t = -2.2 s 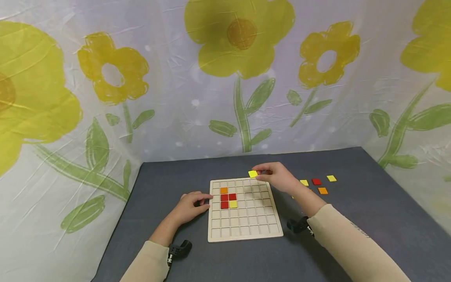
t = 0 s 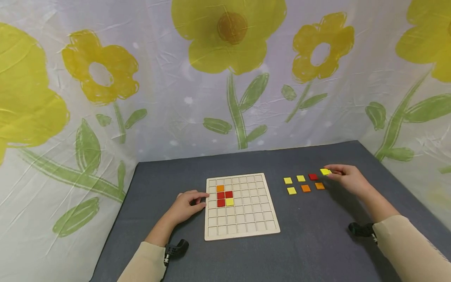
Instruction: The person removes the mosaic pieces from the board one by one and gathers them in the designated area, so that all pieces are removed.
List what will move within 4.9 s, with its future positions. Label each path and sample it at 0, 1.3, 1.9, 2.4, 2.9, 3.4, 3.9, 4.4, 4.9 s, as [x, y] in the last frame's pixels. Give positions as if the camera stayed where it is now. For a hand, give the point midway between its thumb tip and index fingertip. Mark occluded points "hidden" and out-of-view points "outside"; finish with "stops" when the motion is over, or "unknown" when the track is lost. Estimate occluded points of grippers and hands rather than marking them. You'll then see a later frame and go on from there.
yellow square tile: [326, 172] [334, 182] stops
right hand: [317, 170] [328, 180] [328, 180] [326, 171] [308, 164] [282, 167] [259, 171] [239, 173] [226, 185]

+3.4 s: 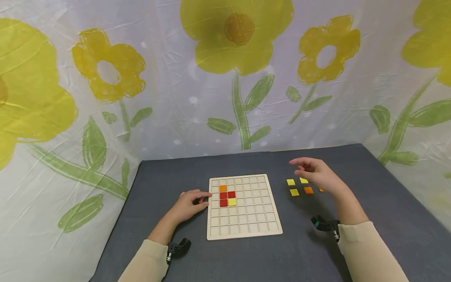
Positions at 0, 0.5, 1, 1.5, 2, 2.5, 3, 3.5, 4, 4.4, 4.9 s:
red square tile: [232, 194] [232, 194] [232, 194] [232, 194] [232, 194] [231, 194] [231, 194] [231, 194] [231, 192] [235, 191] [244, 187]
right hand: [285, 168] [262, 172] [242, 173] [228, 185] [228, 193] [228, 193] [228, 193] [227, 191] [228, 191] [233, 190] [241, 188]

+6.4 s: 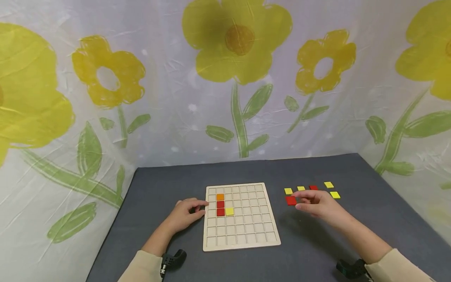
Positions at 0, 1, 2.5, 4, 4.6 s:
red square tile: [291, 201] [298, 213] stops
right hand: [287, 200] [293, 212] [290, 192] [225, 196] [226, 208]

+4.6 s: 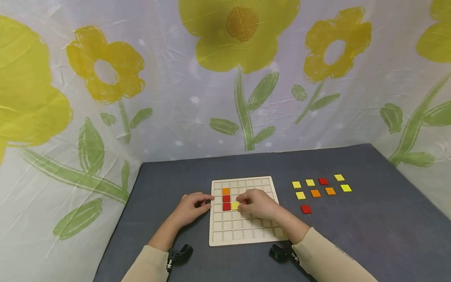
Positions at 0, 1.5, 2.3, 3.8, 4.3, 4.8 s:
yellow square tile: [235, 206] [235, 205] [235, 205] [294, 186] [321, 188] [324, 204]
right hand: [232, 202] [231, 206] [231, 203] [289, 186] [315, 188] [316, 202]

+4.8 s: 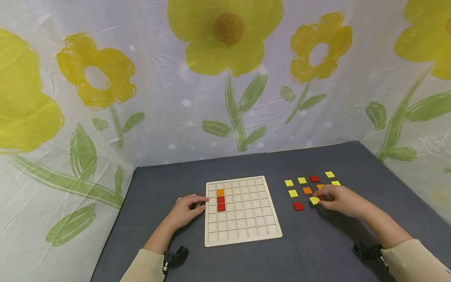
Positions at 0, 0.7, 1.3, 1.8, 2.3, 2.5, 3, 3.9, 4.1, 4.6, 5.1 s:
red square tile: [221, 208] [221, 208] [221, 208] [221, 208] [221, 208] [221, 208] [221, 208] [220, 207] [220, 207] [220, 207] [227, 196]
right hand: [308, 199] [306, 201] [305, 185] [275, 181] [250, 176] [240, 177] [218, 194] [218, 207] [218, 205] [218, 205] [225, 196]

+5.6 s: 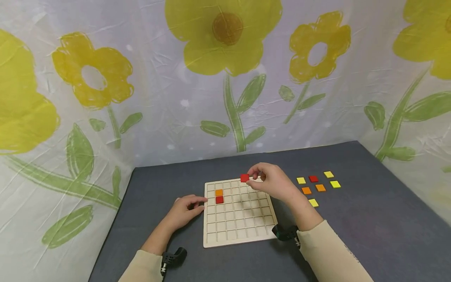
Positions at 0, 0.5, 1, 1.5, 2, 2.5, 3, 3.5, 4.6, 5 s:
red square tile: [245, 178] [267, 186] [296, 185] [318, 191] [327, 199] stops
right hand: [243, 180] [264, 187] [293, 187] [314, 192] [320, 199] [321, 200] [307, 183] [272, 177] [223, 181] [215, 195]

